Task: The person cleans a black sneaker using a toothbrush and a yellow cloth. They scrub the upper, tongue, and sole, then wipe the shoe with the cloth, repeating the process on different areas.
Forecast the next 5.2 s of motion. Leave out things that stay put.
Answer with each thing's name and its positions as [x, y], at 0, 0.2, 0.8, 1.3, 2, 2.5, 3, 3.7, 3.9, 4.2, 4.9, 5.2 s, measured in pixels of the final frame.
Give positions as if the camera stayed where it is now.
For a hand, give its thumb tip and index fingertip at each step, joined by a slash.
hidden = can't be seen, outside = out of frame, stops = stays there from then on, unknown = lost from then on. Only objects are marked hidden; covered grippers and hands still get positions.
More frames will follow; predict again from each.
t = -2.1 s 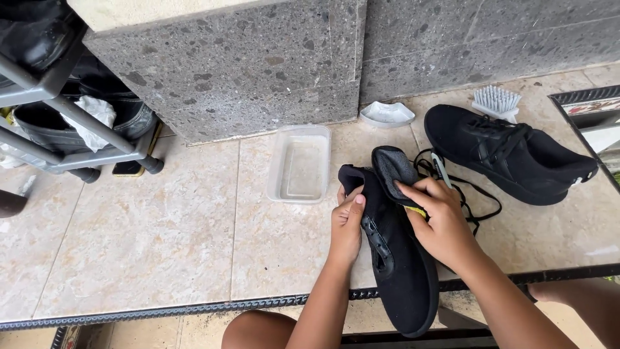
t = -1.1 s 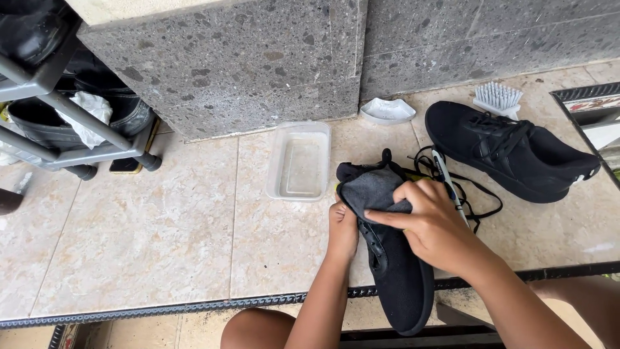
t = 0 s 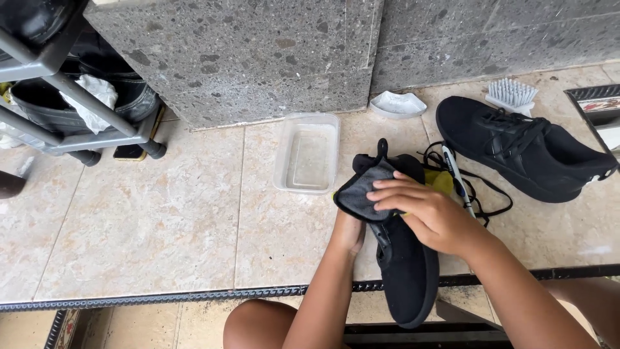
black sneaker without laces: [401, 247] [401, 249] [383, 241] [393, 242] [397, 257] [400, 248] [396, 246] [394, 250] [392, 244] [394, 258] [389, 240] [385, 238]
yellow and grey cloth: [370, 192] [371, 200] [403, 175] [407, 177] [387, 209] [390, 207] [395, 191] [384, 209] [387, 202] [387, 214] [411, 207] [454, 193]
left hand: [359, 193]/[367, 206] [359, 189]/[369, 204] [348, 178]/[365, 191] [352, 178]/[369, 183] [357, 186]/[365, 174] [358, 187]/[364, 173] [357, 185]/[370, 183] [352, 185]/[356, 175] [351, 186]/[354, 169] [353, 188]/[359, 170] [357, 184]/[361, 169] [361, 192]/[369, 180]
right hand: [406, 207]/[379, 216] [402, 215]/[385, 232] [424, 194]/[404, 204] [418, 204]/[409, 187] [404, 243]/[389, 241] [409, 231]/[392, 228] [397, 226]/[377, 208] [409, 235]/[379, 241] [416, 224]/[383, 230] [405, 243]/[382, 252] [438, 208]/[408, 224] [477, 156]/[456, 130]

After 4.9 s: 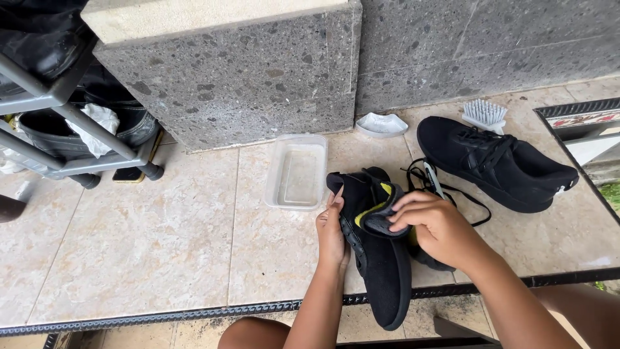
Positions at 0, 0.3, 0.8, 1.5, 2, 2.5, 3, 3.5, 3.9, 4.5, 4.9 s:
yellow and grey cloth: [389, 213] [428, 198] [394, 167] [406, 199] stops
black and white toothbrush: [433, 180] [433, 180] [433, 180] [444, 205] [490, 148] [343, 172] [340, 176] [371, 143] [449, 198] [441, 205] [436, 217]
left hand: [344, 196]/[348, 183] [348, 204]/[356, 193] [347, 220]/[349, 230] [345, 204]/[346, 209] [350, 202]/[355, 189] [350, 198]/[348, 215] [352, 201]/[358, 185] [352, 200]/[362, 191] [356, 207]/[364, 195] [360, 209]/[368, 207] [360, 211]/[365, 215]
right hand: [419, 216]/[392, 233] [451, 168]/[431, 144] [408, 169]/[396, 149] [434, 194]/[439, 174] [476, 151]/[490, 143] [346, 170]/[346, 170] [341, 174]/[339, 175] [381, 143]/[382, 136] [466, 184]/[466, 181] [444, 205]/[459, 193] [444, 209]/[453, 199]

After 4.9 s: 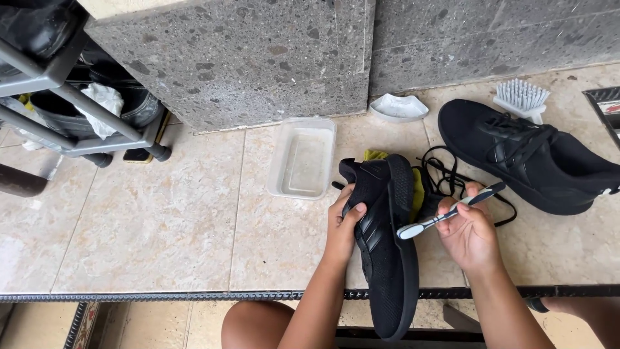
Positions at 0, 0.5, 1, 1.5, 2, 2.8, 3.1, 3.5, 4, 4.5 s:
black and white toothbrush: [452, 210] [448, 210] [443, 212] [444, 212] [440, 211] [445, 205] [445, 207] [448, 212] [460, 219] [456, 221]
right hand: [462, 203]/[474, 192] [459, 201]/[469, 190] [453, 202]/[460, 189] [451, 202]/[461, 191] [448, 201]/[456, 191] [453, 198]/[461, 189] [453, 200]/[461, 191] [457, 203]/[463, 199] [475, 195]/[472, 208] [465, 197]/[467, 202]

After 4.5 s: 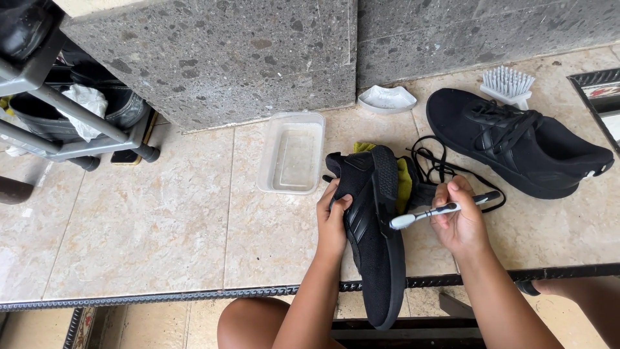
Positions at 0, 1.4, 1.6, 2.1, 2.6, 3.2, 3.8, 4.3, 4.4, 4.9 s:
left hand: [351, 196]/[358, 200] [354, 187]/[353, 179] [352, 189]/[352, 178] [352, 188]/[353, 176] [351, 189]/[350, 179] [353, 189]/[352, 179] [356, 193]/[363, 194] stops

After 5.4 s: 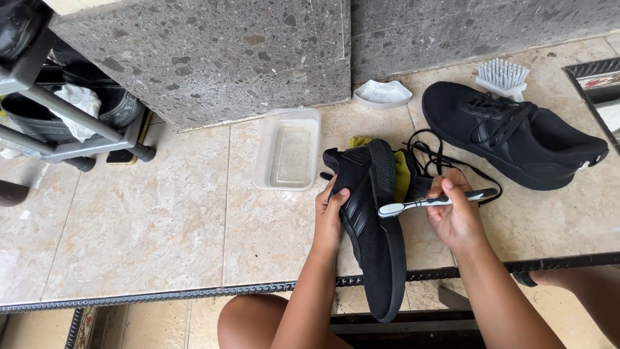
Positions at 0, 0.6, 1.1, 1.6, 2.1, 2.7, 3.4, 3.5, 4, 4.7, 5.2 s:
left hand: [352, 189]/[358, 193] [353, 189]/[360, 192] [353, 189]/[359, 193] [354, 188]/[360, 194] [354, 188]/[358, 194] [354, 188]/[359, 194] [354, 190]/[361, 190] [354, 191]/[360, 191] [354, 191]/[360, 192] [352, 190]/[361, 181] [350, 188]/[357, 174]
right hand: [444, 182]/[449, 189] [451, 177]/[450, 190] [450, 178]/[451, 187] [448, 180]/[450, 187] [449, 179]/[451, 187] [450, 177]/[452, 186] [458, 175]/[451, 188] [458, 175]/[451, 189] [462, 173]/[451, 189] stops

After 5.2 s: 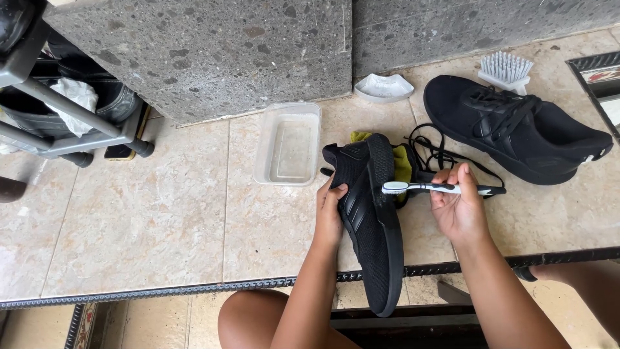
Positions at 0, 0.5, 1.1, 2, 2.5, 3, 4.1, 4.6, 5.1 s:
left hand: [351, 183]/[358, 169] [352, 184]/[358, 167] [352, 184]/[356, 167] [338, 185]/[344, 173] stops

